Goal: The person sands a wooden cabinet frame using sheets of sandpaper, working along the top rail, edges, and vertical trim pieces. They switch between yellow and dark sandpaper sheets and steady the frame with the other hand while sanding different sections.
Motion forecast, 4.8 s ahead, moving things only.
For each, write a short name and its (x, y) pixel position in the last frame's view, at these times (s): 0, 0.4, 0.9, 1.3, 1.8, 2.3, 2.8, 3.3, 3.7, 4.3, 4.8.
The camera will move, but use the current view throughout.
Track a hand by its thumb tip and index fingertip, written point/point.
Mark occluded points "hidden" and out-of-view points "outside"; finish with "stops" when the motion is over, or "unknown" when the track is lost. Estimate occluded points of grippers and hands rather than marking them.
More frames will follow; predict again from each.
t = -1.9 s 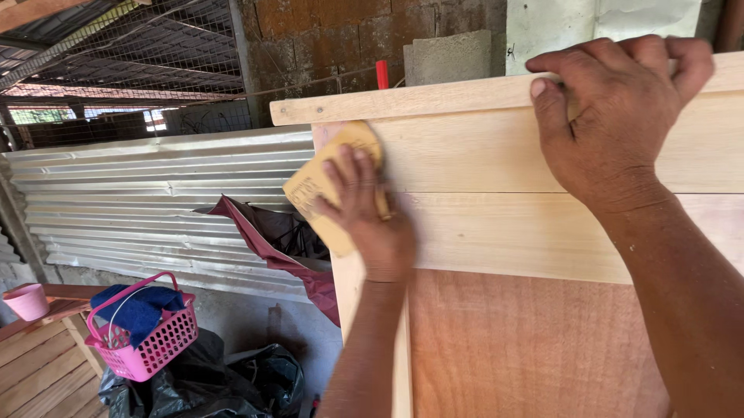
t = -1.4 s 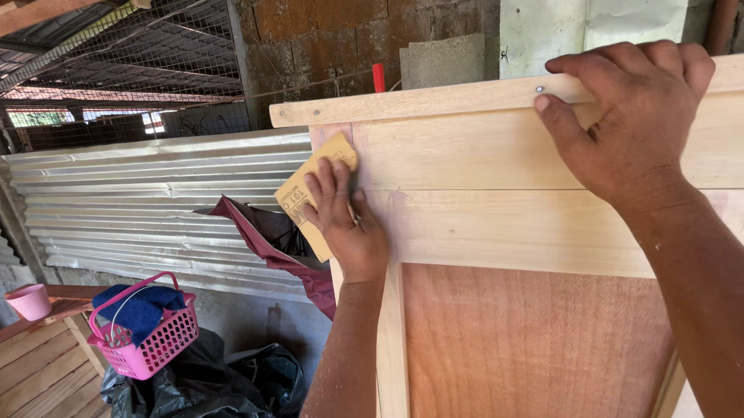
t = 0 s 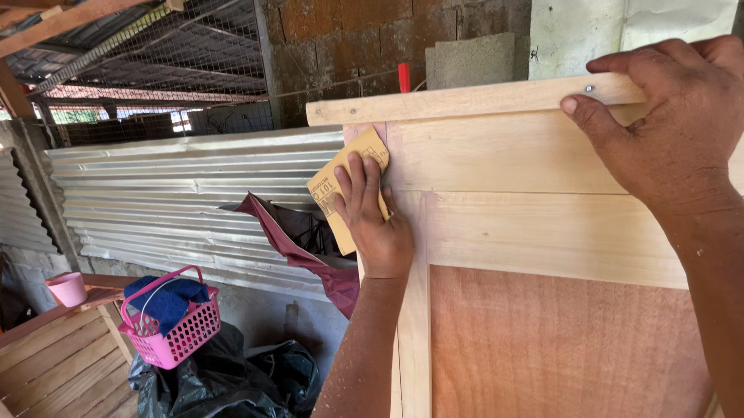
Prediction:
yellow sandpaper sheet with dark abrasive side: (350, 188) (350, 202) (352, 190) (353, 195) (371, 189) (382, 231) (436, 209) (469, 233) (457, 244) (636, 295) (689, 287)
left hand: (384, 199)/(371, 163) (383, 208)/(370, 174) (384, 207)/(371, 171) (385, 208)/(373, 173) (403, 226)/(404, 174) (411, 258)/(418, 216) (481, 241)/(491, 198) (535, 271)/(526, 219) (533, 265)/(512, 218) (680, 315)/(696, 283) (710, 312)/outside
right hand: (594, 122)/(615, 92) (584, 114)/(614, 82) (539, 124)/(568, 96) (519, 129)/(549, 102) (524, 129)/(552, 97) (528, 129)/(556, 97) (520, 127)/(548, 96) (496, 121)/(528, 90) (491, 122)/(520, 89) (554, 129)/(576, 72) outside

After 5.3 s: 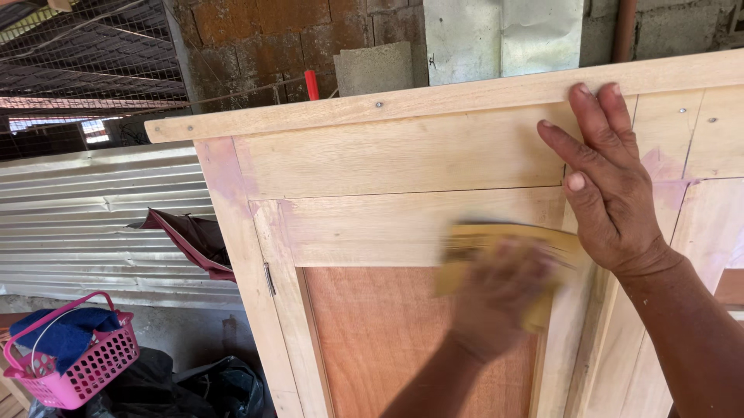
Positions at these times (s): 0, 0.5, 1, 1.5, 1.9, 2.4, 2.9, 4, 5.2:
yellow sandpaper sheet with dark abrasive side: (507, 269) (421, 241) (343, 231) (301, 219) (519, 206) (470, 192) (538, 193) (579, 196) outside
left hand: (520, 283)/(545, 254) (482, 250)/(471, 214) (404, 211)/(381, 179) (348, 214)/(337, 182) (543, 241)/(568, 190) (505, 220)/(513, 158) (592, 225)/(592, 174) (607, 235)/(640, 185) (615, 154)/(626, 121)
right hand: (572, 168)/(547, 126) (626, 188)/(611, 156) (628, 187)/(607, 161) (630, 187)/(606, 160) (635, 194)/(615, 161) (661, 194)/(680, 149) (675, 206)/(687, 155) (716, 212)/(710, 149) outside

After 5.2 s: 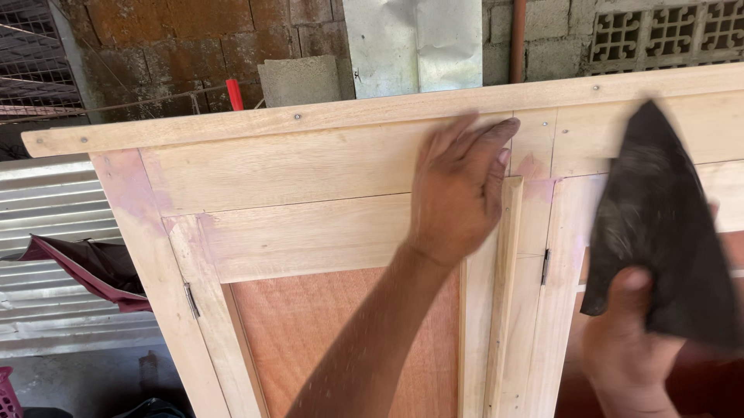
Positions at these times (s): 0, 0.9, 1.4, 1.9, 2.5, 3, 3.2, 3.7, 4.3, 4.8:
yellow sandpaper sheet with dark abrasive side: (653, 230) (513, 250) (518, 255) (534, 195) (523, 291) (522, 280) (537, 198) (525, 216) (521, 253) (531, 208)
left hand: (501, 159)/(507, 132) (500, 182)/(500, 152) (502, 182)/(501, 155) (498, 179)/(500, 155) (495, 180)/(494, 157) (496, 179)/(494, 157) (492, 177)/(493, 155) (485, 175)/(490, 147) (490, 177)/(492, 155) (492, 179)/(492, 156)
right hand: (625, 268)/(645, 222) (480, 289)/(507, 235) (493, 291)/(503, 251) (492, 250)/(502, 202) (500, 314)/(498, 269) (497, 301)/(495, 255) (498, 253)/(502, 209) (492, 267)/(483, 225) (499, 289)/(495, 242) (499, 246)/(498, 194)

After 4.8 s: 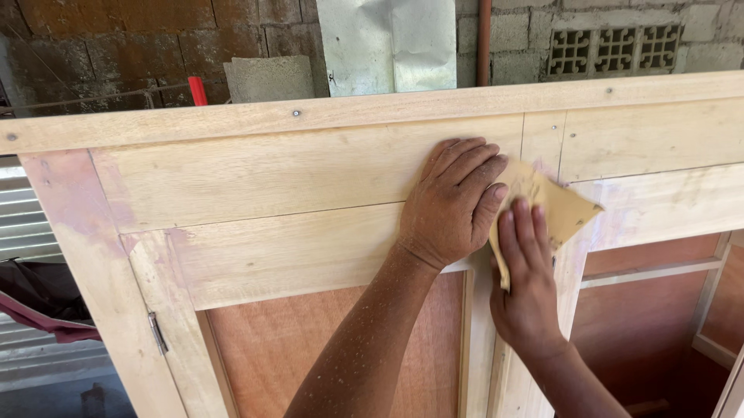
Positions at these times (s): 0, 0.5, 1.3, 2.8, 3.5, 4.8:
yellow sandpaper sheet with dark abrasive side: (537, 215) (517, 305) (524, 229) (522, 262) (515, 324) (557, 294)
left hand: (504, 185)/(502, 160) (507, 185)/(504, 163) (503, 185)/(497, 163) (511, 189)/(501, 173) (508, 194)/(497, 177) (510, 200)/(503, 183)
right hand: (503, 254)/(504, 200) (502, 331)/(493, 283) (496, 282)/(497, 239) (495, 312)/(494, 274) (492, 342)/(487, 302) (523, 297)/(530, 290)

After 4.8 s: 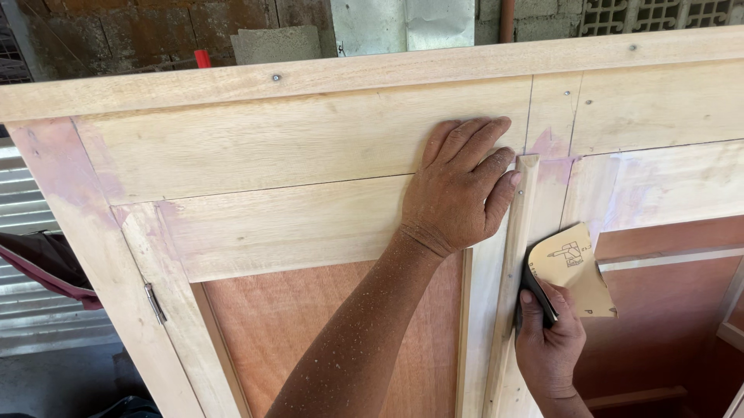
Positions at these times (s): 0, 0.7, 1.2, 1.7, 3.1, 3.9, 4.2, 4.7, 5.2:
yellow sandpaper sheet with dark abrasive side: (565, 276) (565, 187) (580, 231) (533, 234) (553, 238) (523, 298) (518, 322) (519, 328) (527, 261)
left hand: (514, 174)/(508, 156) (509, 171)/(502, 153) (511, 172)/(505, 157) (513, 171)/(506, 157) (529, 167)/(519, 150) (533, 166)/(523, 152) (533, 168)/(523, 156) (529, 172)/(521, 158) (521, 173)/(516, 156)
right hand: (528, 278)/(536, 271) (526, 228)/(529, 216) (537, 233)/(541, 220) (507, 267)/(503, 247) (517, 274)/(530, 255) (482, 335)/(497, 292) (481, 347)/(489, 303) (489, 348)/(492, 305) (492, 305)/(497, 251)

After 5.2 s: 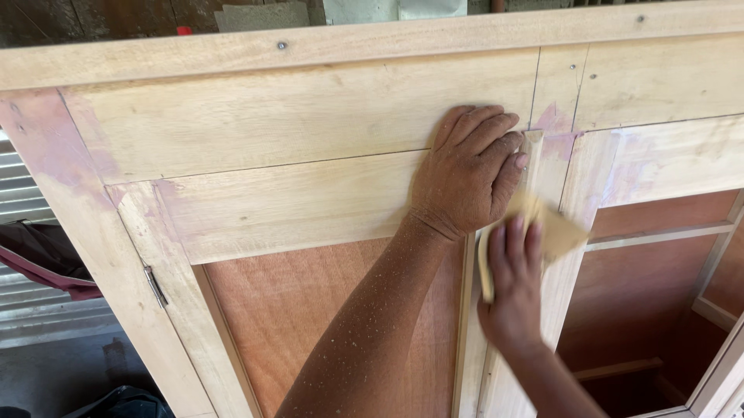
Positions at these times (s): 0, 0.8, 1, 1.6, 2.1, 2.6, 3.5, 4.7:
yellow sandpaper sheet with dark abrasive side: (525, 238) (533, 194) (559, 123) (560, 122) (503, 260) (497, 275) (487, 327) (480, 384)
left hand: (526, 148)/(521, 132) (514, 152)/(517, 116) (514, 149)/(516, 113) (514, 139)/(518, 109) (525, 133)/(529, 102) (529, 132)/(533, 101) (528, 151)/(521, 122) (487, 210)/(503, 174)
right hand: (491, 283)/(497, 229) (500, 231)/(498, 169) (500, 183)/(520, 123) (490, 202)/(509, 133) (482, 296)/(466, 253) (489, 302)/(460, 266) (477, 343)/(447, 314) (476, 390)/(440, 371)

